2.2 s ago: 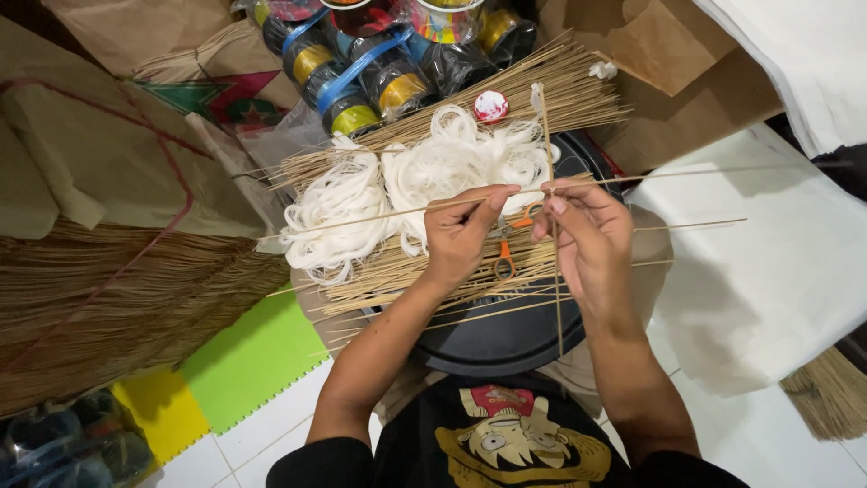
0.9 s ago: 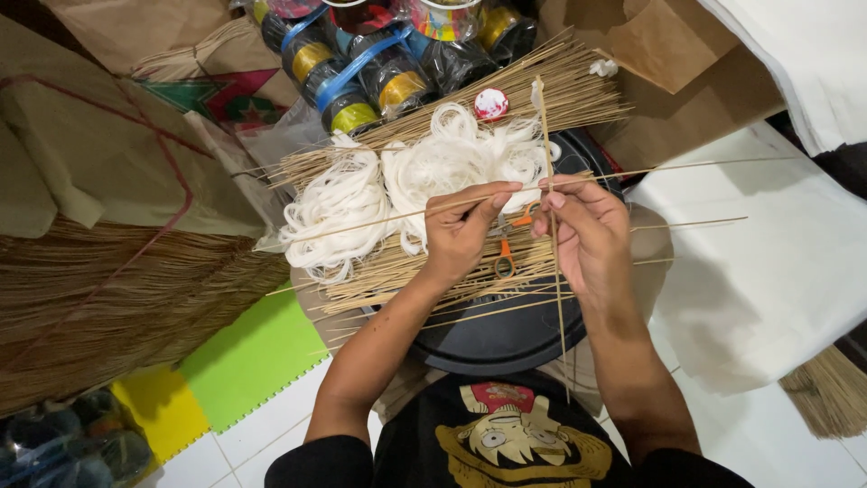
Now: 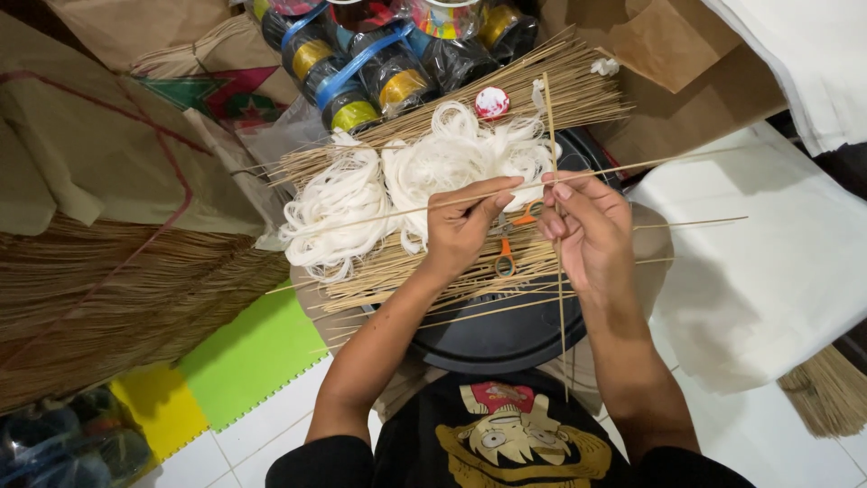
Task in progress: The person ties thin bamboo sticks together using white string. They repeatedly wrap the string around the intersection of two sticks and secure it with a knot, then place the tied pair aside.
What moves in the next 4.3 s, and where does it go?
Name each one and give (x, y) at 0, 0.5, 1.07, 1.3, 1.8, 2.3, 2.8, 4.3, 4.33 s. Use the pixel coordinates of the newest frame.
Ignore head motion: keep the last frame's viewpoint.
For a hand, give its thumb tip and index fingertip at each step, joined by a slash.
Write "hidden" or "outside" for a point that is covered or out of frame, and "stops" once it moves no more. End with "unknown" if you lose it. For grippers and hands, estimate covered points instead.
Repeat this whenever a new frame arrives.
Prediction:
crossed pair of thin bamboo sticks: (555, 182) (552, 183) (552, 180) (553, 180) (548, 179) (540, 172) (525, 175) stops
left hand: (509, 197)/(517, 187) (514, 214)/(527, 206) (519, 199)/(525, 174) (518, 193)/(533, 193) (515, 193)/(531, 188) (506, 212)/(527, 201) (479, 224)/(501, 214) (499, 185)/(501, 178) (498, 185)/(501, 177)
right hand: (559, 190)/(546, 177) (555, 192)/(550, 180) (556, 188)/(552, 183) (559, 188)/(549, 176) (551, 187)/(544, 177) (543, 178)/(537, 167) (528, 181)/(523, 169) stops

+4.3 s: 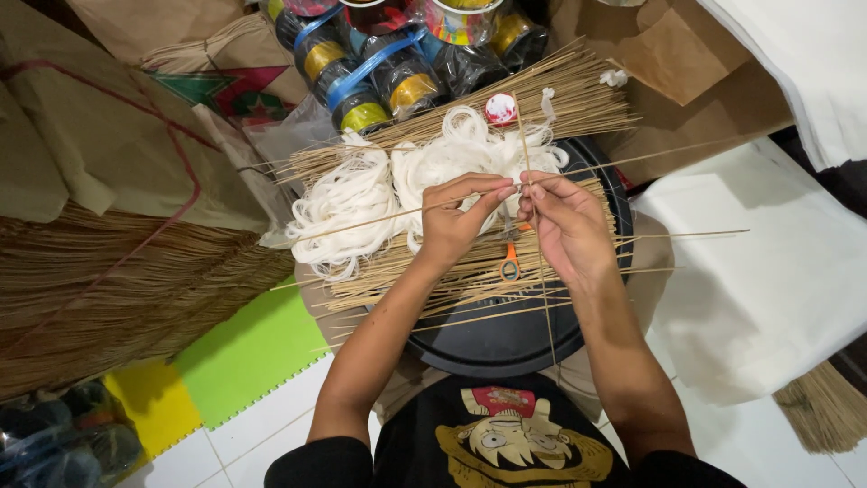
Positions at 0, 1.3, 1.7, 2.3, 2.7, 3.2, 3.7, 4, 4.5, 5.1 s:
crossed pair of thin bamboo sticks: (528, 183) (531, 184) (535, 183) (536, 182) (538, 181) (542, 178) (533, 180) (538, 187) (668, 167) (752, 180)
left hand: (508, 190)/(511, 183) (508, 191)/(514, 188) (517, 192)/(517, 184) (518, 190)/(520, 182) (530, 205)/(523, 167) (524, 204)/(534, 205) (518, 222)/(526, 218) (505, 189)/(506, 193) (502, 169)/(474, 182) (481, 124)/(478, 131)
right hand: (533, 192)/(526, 178) (534, 191)/(527, 182) (538, 189)/(532, 183) (538, 189)/(534, 181) (539, 189)/(535, 185) (544, 184)/(541, 181) (535, 186)/(533, 183) (544, 194)/(543, 191) (666, 171)/(662, 165) (752, 186)/(748, 185)

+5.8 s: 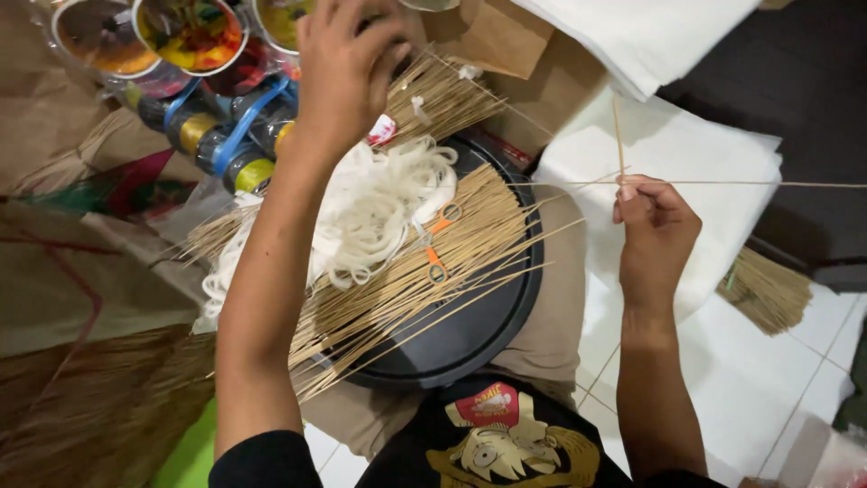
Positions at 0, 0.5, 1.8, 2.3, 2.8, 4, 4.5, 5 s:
crossed pair of thin bamboo sticks: (622, 182) (602, 193) (584, 199) (577, 205) (633, 190) (603, 232) (681, 198) (805, 179)
left hand: (405, 56)/(402, 30) (575, 209)/(584, 193) (569, 182)/(558, 190) (578, 194)/(575, 192) (640, 164)/(628, 157) (602, 196)/(599, 197) (500, 230)/(498, 226) (385, 162)/(396, 140)
right hand: (624, 185)/(624, 187) (606, 200)/(606, 196) (588, 203)/(590, 203) (572, 215)/(576, 213) (636, 191)/(631, 188) (596, 247)/(595, 237) (677, 209)/(679, 202) (793, 188)/(797, 187)

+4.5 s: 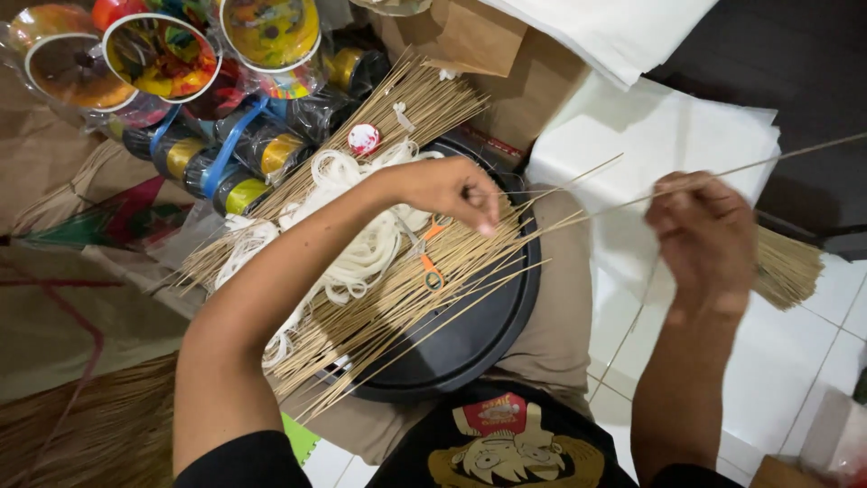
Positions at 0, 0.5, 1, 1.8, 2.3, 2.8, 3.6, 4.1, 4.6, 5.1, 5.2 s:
crossed pair of thin bamboo sticks: (671, 191) (799, 162) (621, 188) (581, 201) (568, 201) (544, 197) (503, 188) (484, 170) (473, 176) (461, 183) (459, 183)
left hand: (489, 235)/(487, 229) (371, 171)/(380, 148) (481, 136)/(500, 94) (556, 197)/(562, 201) (554, 204)/(565, 204) (524, 216)/(541, 210) (497, 220)/(513, 215) (497, 222)/(489, 207) (485, 225)/(484, 210) (473, 224)/(469, 209) (471, 225)/(466, 211)
right hand: (667, 202)/(669, 195) (786, 172)/(791, 171) (620, 200)/(624, 195) (581, 214)/(576, 199) (568, 208)/(565, 193) (547, 206)/(546, 189) (508, 191)/(510, 180) (487, 179)/(487, 164) (484, 177)/(481, 166) (473, 186)/(467, 174) (472, 187)/(467, 175)

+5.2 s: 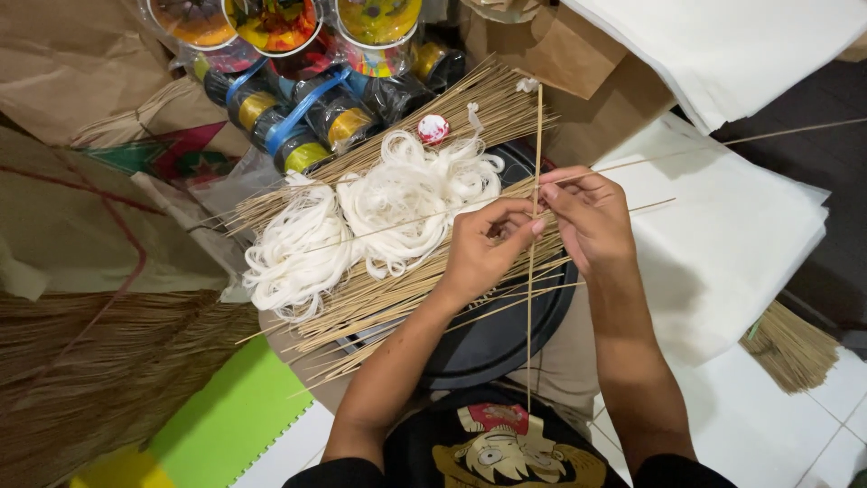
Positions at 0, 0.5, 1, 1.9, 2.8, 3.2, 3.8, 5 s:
crossed pair of thin bamboo sticks: (536, 184) (525, 188) (524, 191) (519, 195) (518, 193) (515, 194) (522, 175) (518, 175)
left hand: (541, 225)/(540, 210) (534, 222)/(527, 205) (533, 222)/(527, 208) (524, 224)/(519, 208) (518, 207)/(516, 197) (516, 208)/(513, 198) (520, 196)/(515, 180) (513, 196)/(509, 182)
right hand: (546, 191)/(541, 179) (533, 196)/(528, 185) (534, 196)/(530, 189) (526, 195)/(526, 190) (526, 194)/(525, 189) (525, 196)/(524, 191) (535, 177)/(528, 171) (532, 180)/(525, 170)

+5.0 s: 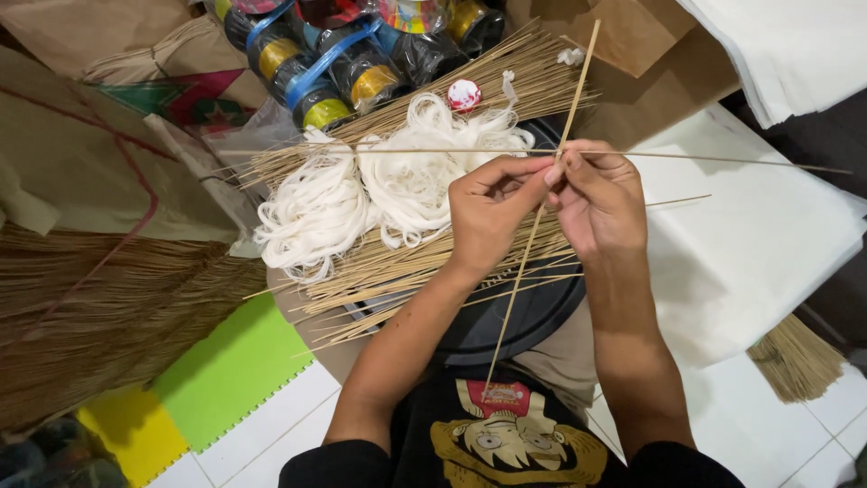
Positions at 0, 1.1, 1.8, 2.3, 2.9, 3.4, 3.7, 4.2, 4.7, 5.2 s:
right hand: (570, 159)/(565, 147) (565, 164)/(565, 148) (568, 158)/(566, 145) (566, 158)/(565, 145) (564, 156)/(567, 143) (560, 156)/(563, 142) (560, 157)/(564, 144) (560, 158)/(562, 145) (554, 165)/(556, 153) (546, 168)/(546, 163)

